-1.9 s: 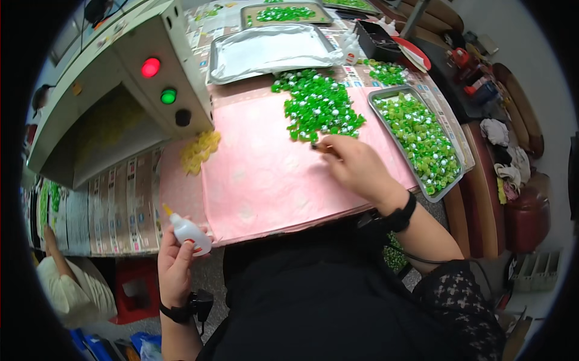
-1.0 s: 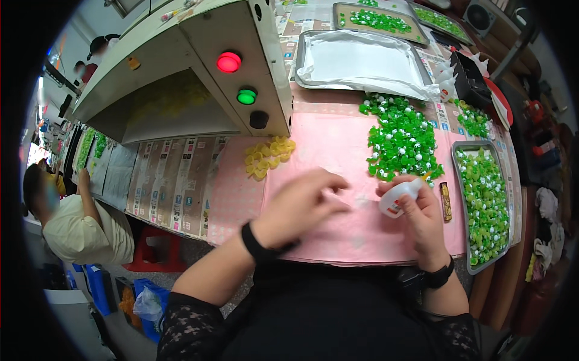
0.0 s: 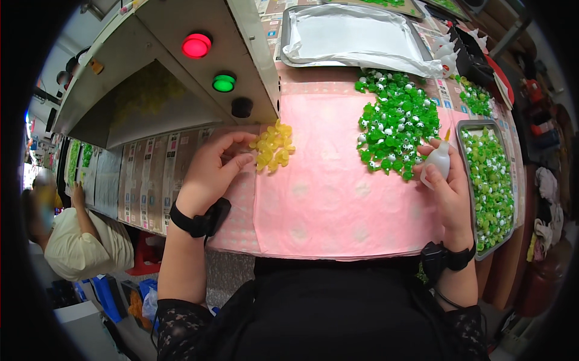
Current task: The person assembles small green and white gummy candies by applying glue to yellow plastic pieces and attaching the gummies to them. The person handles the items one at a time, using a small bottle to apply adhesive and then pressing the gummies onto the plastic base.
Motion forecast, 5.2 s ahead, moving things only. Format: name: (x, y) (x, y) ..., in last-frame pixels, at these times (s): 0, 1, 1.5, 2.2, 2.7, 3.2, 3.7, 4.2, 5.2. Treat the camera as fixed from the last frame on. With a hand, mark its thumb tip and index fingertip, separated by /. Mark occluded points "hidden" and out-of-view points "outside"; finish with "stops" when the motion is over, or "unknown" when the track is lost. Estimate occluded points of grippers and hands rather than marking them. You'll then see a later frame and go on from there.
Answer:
white glue bottle with orange nozzle: (437, 164) (393, 201) (416, 190) (421, 187) (432, 204) (419, 209) (418, 208) (427, 205) (421, 198)
yellow translucent plastic shell: hidden (279, 180) (343, 191) (348, 188) (354, 202) (353, 202) (353, 202) stops
left hand: (251, 160)/(251, 141) (280, 185)/(287, 176) (347, 197)/(355, 184) (341, 187)/(350, 172) (337, 195)/(355, 186) (336, 197)/(355, 187) (337, 197)/(355, 188) (337, 197)/(358, 188) (340, 195)/(359, 192)
right hand: (431, 166)/(433, 142) (385, 215)/(392, 191) (410, 200)/(416, 183) (417, 195)/(424, 179) (420, 218)/(433, 192) (402, 218)/(424, 194) (401, 218)/(422, 194) (411, 213)/(431, 191) (407, 203)/(419, 186)

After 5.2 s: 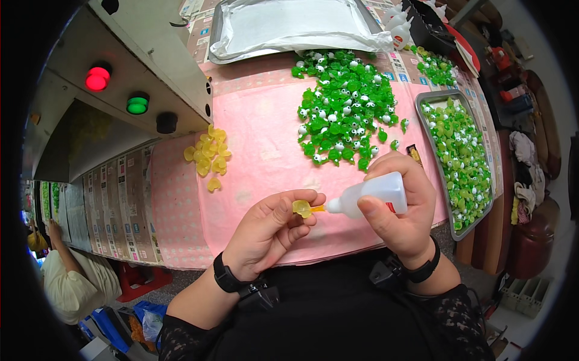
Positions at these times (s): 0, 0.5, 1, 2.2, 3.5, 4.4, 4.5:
white glue bottle with orange nozzle: (373, 196) (374, 208) (317, 242) stops
yellow translucent plastic shell: (301, 208) (287, 194) (283, 180) (310, 187) (310, 190) (318, 206) (318, 206)
green and white panda figure: hidden hidden hidden (346, 181) (314, 187) (321, 203) (321, 202)
left hand: (283, 200)/(308, 191) (265, 190)/(290, 178) (262, 174)/(285, 164) (296, 186)/(311, 169) (304, 184)/(306, 162) (311, 210)/(306, 204) (310, 208)/(306, 203)
right hand: (358, 203)/(372, 181) (362, 227)/(363, 189) (341, 239)/(334, 214) (358, 192)/(358, 182) (320, 199)/(320, 177) (327, 213)/(323, 198) (328, 212)/(322, 198)

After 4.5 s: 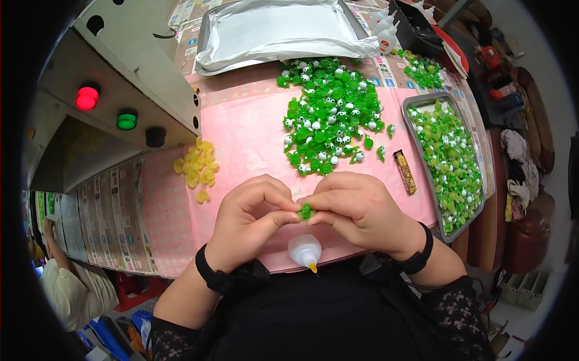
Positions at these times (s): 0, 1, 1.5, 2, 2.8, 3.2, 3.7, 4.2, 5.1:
yellow translucent plastic shell: (303, 215) hidden hidden hidden hidden hidden (304, 212) (314, 206) hidden
yellow translucent plastic shell: (202, 196) (202, 196) (202, 196) (202, 196) (202, 196) (202, 196) (202, 196) (202, 196) (258, 215)
left hand: (296, 217)/(292, 213) (298, 227)/(295, 222) (299, 227)/(295, 222) (300, 227)/(295, 221) (299, 226)/(294, 221) (299, 225)/(293, 218) (297, 219)/(293, 209) (290, 219)/(293, 204) (205, 202)/(206, 193)
right hand: (313, 221)/(307, 207) (317, 227)/(309, 217) (318, 227)/(308, 216) (319, 226)/(312, 215) (321, 225)/(314, 213) (320, 222)/(314, 212) (309, 222)/(309, 207) (321, 216)/(321, 201) (321, 275)/(305, 237)

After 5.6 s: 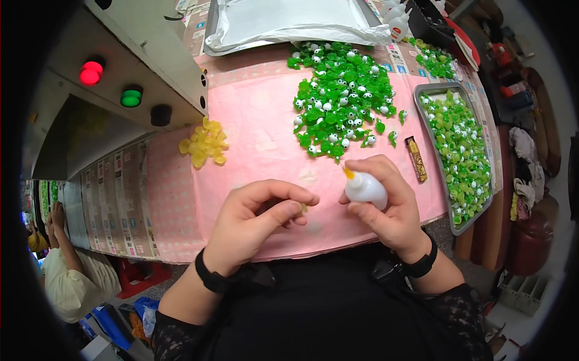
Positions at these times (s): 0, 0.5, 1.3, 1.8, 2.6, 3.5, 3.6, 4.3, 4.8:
white glue bottle with orange nozzle: (365, 190) (381, 174) (368, 211) (366, 214) (376, 210) (370, 200) (349, 209) (326, 225) (326, 225)
yellow translucent plastic shell: (303, 208) (301, 198) (297, 202) (297, 202) (298, 206) (284, 193) (282, 184) (283, 178) (287, 179)
left hand: (295, 207)/(307, 196) (288, 200)/(303, 181) (277, 197)/(298, 184) (277, 199)/(300, 186) (280, 197)/(308, 190) (263, 188)/(289, 174) (261, 180)/(287, 166) (260, 173)/(285, 162) (266, 173)/(289, 162)
right hand: (349, 210)/(349, 169) (368, 191)/(385, 160) (348, 226)/(372, 192) (346, 228)/(369, 193) (357, 221)/(380, 192) (359, 216)/(366, 181) (347, 223)/(345, 193) (337, 161)/(349, 157) (343, 188)/(337, 178)

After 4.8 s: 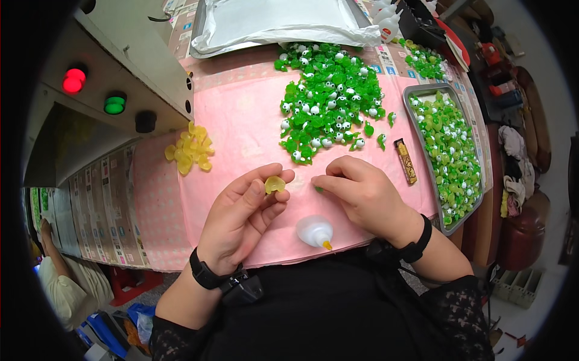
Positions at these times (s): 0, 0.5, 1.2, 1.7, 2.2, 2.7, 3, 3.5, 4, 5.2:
yellow translucent plastic shell: (275, 185) (302, 184) (298, 186) (300, 188) (309, 197) (311, 202) (312, 203) (312, 206) (314, 207) (311, 197)
green and white panda figure: (318, 187) (311, 185) (301, 183) (305, 185) (312, 194) (313, 199) (313, 200) (314, 204) (315, 205) (313, 195)
left hand: (253, 180)/(277, 167) (291, 186)/(303, 165) (294, 190)/(300, 165) (289, 178)/(298, 154) (301, 202)/(298, 191) (304, 207)/(301, 199) (305, 207)/(301, 199) (305, 212)/(301, 204) (306, 213)/(300, 206) (304, 202)/(302, 194)
right hand: (331, 193)/(325, 183) (329, 199)/(328, 189) (320, 200)/(316, 191) (312, 194)/(313, 171) (315, 211)/(318, 189) (321, 210)/(320, 196) (324, 209)/(316, 195) (326, 210)/(318, 199) (326, 213)/(323, 203) (320, 211)/(316, 192)

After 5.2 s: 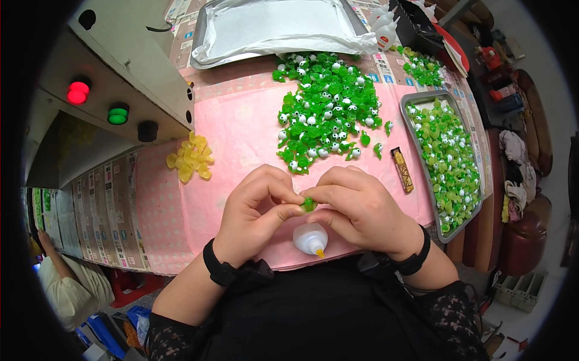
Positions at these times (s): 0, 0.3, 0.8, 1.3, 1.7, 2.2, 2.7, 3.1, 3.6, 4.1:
white glue bottle with orange nozzle: (310, 238) (310, 238) (310, 238) (311, 244) (363, 183) (348, 163) (236, 135) (296, 143) (381, 180) (371, 193)
yellow translucent plastic shell: hidden hidden hidden hidden hidden (249, 210) (263, 210) (275, 209) (290, 208) (287, 216)
pile of green and white panda figures: (327, 108) (327, 108) (327, 108) (327, 108) (327, 108) (327, 108) (327, 108) (343, 106) (346, 114) (346, 114)
left hand: (300, 211)/(297, 203) (301, 210)/(301, 199) (199, 170)/(197, 161) (209, 184)/(210, 177) (226, 196)/(230, 191) (253, 218)/(262, 205) (225, 205)/(234, 196) (222, 209)/(231, 197) (280, 211)/(292, 192) (267, 215)/(291, 197)
right hand: (315, 220)/(311, 202) (319, 215)/(318, 197) (455, 160)/(458, 146) (317, 253)/(304, 232) (350, 198)/(354, 175) (334, 172)/(346, 142) (227, 136)/(242, 104) (291, 140)/(297, 113) (381, 179)/(364, 149) (361, 214)/(380, 177)

